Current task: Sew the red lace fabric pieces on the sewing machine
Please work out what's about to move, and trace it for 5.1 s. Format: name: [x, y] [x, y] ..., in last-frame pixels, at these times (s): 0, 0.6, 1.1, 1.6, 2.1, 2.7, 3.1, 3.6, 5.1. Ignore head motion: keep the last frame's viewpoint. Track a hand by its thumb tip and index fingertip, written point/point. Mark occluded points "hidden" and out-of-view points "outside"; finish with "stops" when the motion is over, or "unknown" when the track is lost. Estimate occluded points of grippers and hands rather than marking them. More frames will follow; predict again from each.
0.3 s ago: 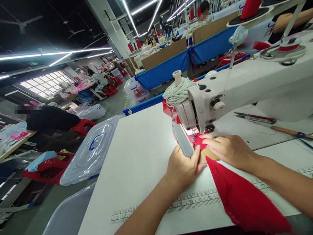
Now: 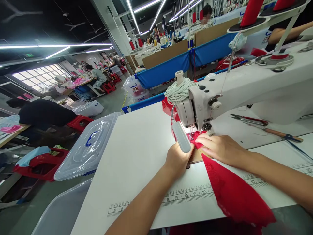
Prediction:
small red lace fabric piece: [197, 138] [194, 136] [196, 138] [196, 137] [194, 137] [192, 135] [192, 135] [191, 135] [187, 134]
large red lace fabric piece: [232, 193] [231, 192] [235, 192] [232, 187] [229, 182] [227, 178] [226, 179] [226, 182] [222, 182]
left hand: [189, 148]/[191, 155] [191, 144]/[193, 146] [206, 164]/[197, 148] [213, 172]/[196, 146] [209, 169]/[194, 146] [214, 171]/[197, 146] [214, 169]/[197, 146] [210, 167]/[199, 152] [192, 155]/[195, 150]
right hand: [205, 147]/[198, 146] [197, 144]/[197, 147] [208, 145]/[207, 150] [206, 145]/[209, 151] [208, 143]/[211, 150] [210, 146]/[199, 149] [207, 145]/[203, 150] [205, 145]/[205, 151] [209, 142]/[206, 151]

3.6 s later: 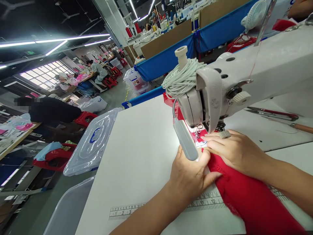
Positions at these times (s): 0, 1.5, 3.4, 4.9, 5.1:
small red lace fabric piece: [198, 135] [193, 133] [187, 131] [174, 116] [174, 116]
large red lace fabric piece: [245, 197] [236, 194] [246, 211] [244, 193] [244, 191]
left hand: [221, 172]/[207, 154] [198, 157]/[201, 150] [179, 133]/[178, 134] [190, 157]/[188, 151] [218, 175]/[203, 170]
right hand: [215, 146]/[214, 153] [219, 142]/[215, 152] [198, 162]/[198, 159] [239, 160]/[253, 165] [243, 176]/[257, 179]

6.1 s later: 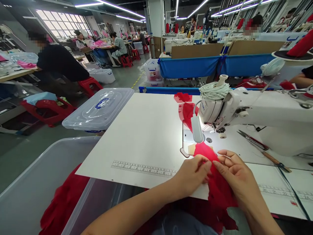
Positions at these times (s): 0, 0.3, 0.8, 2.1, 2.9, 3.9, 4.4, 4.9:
large red lace fabric piece: [214, 178] [210, 178] [212, 172] [207, 169] [203, 178] [213, 174] [212, 176] [209, 174]
left hand: [214, 166]/[210, 172] [212, 156]/[202, 165] [194, 161]/[192, 164] [207, 148]/[200, 151] [207, 153]/[196, 158] [199, 152]/[194, 156] [194, 155]/[198, 158] [192, 144]/[195, 145]
right hand: [213, 161]/[216, 154] [213, 162]/[210, 160] [218, 157]/[218, 164] [216, 152]/[202, 159] [212, 170]/[208, 171] [218, 153]/[216, 148] [209, 152]/[198, 150] [212, 152]/[200, 147]

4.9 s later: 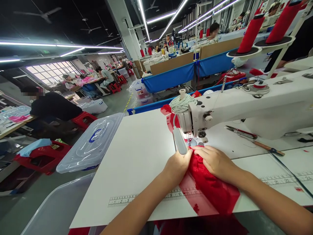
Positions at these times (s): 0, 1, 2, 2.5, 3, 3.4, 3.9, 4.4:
left hand: [185, 155]/[189, 156] [201, 169]/[193, 154] [197, 166]/[192, 150] [196, 166]/[192, 149] [195, 166]/[192, 150] stops
right hand: [206, 158]/[194, 156] [202, 158]/[193, 153] [203, 155]/[194, 153] [201, 156]/[194, 155] [202, 156]/[196, 156] stops

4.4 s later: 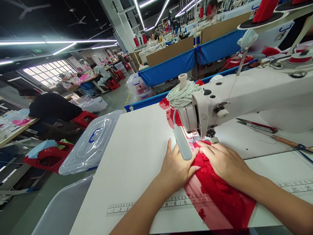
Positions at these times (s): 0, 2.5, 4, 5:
right hand: [211, 154]/[202, 155] [213, 156]/[196, 152] [213, 154]/[200, 151] [214, 156]/[195, 151]

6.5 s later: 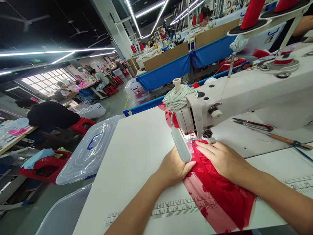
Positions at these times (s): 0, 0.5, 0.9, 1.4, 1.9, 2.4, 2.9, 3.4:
left hand: [196, 161]/[195, 155] [202, 176]/[196, 152] [201, 177]/[196, 152] [202, 178]/[196, 153] [203, 179]/[196, 151] [203, 179]/[196, 155] [205, 185]/[197, 155] [204, 182]/[197, 154]
right hand: [212, 154]/[198, 152] [212, 154]/[198, 149] [214, 153]/[199, 148] [215, 153]/[199, 149] [212, 152]/[198, 147] [212, 156]/[202, 159] [214, 154]/[204, 158] [215, 154]/[202, 155]

